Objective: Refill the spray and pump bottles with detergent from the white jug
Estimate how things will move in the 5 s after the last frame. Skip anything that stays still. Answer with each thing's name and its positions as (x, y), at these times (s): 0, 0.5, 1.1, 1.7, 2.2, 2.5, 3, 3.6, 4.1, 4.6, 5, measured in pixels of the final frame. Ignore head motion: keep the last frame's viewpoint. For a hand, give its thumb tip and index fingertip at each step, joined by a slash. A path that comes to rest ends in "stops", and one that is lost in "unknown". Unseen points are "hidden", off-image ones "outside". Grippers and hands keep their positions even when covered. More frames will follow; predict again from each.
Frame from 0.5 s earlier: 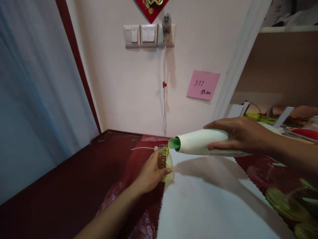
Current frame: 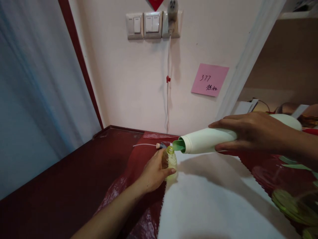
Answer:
white detergent jug with green spout: (236, 135) (240, 135) (242, 134) stops
right hand: (217, 145)/(210, 130) (220, 146)/(214, 131) (223, 147)/(214, 132) (222, 148)/(214, 132) (223, 148)/(215, 133) (222, 148)/(215, 134) (222, 148)/(215, 134) (222, 148)/(214, 134) (224, 152)/(214, 135) (222, 151)/(213, 134) (219, 148)/(213, 133)

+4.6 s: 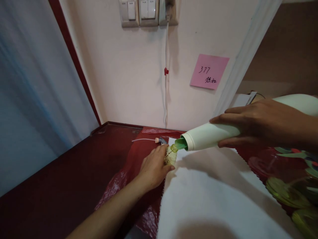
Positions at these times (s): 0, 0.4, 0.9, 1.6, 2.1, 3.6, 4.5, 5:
white detergent jug with green spout: (241, 123) (242, 124) (221, 134) (211, 131) stops
small ribbed yellow bottle: (171, 157) (170, 157) (173, 157) (177, 158) (191, 179) (184, 180) (186, 180) (187, 180)
gray and peach spray head with tube: (161, 141) (161, 141) (161, 141) (161, 141) (161, 141) (160, 135) (198, 112) hidden
right hand: (220, 143)/(212, 126) (217, 141)/(211, 126) (212, 127)/(213, 117) (222, 122)/(225, 121) (212, 179)/(211, 154) (188, 203)/(187, 165) (187, 203)/(188, 165) (184, 202)/(188, 164)

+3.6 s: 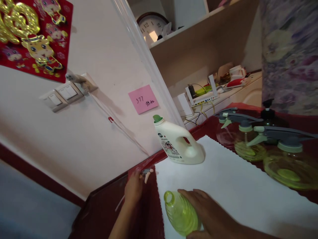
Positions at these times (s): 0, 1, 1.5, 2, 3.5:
small ribbed yellow bottle: (181, 214) (181, 213) (183, 212) (184, 212) (181, 221)
gray and peach spray head with tube: (146, 173) (114, 176) hidden hidden (164, 200)
left hand: (141, 175)/(143, 172) (131, 173)/(132, 166) unknown
right hand: outside/(177, 191) outside/(177, 193) outside/(177, 191) outside/(178, 192) (167, 198)/(159, 197)

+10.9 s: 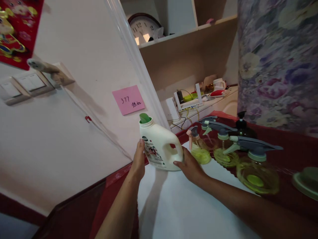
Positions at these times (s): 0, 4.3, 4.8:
white detergent jug with green spout: (160, 146) (148, 206) (148, 206)

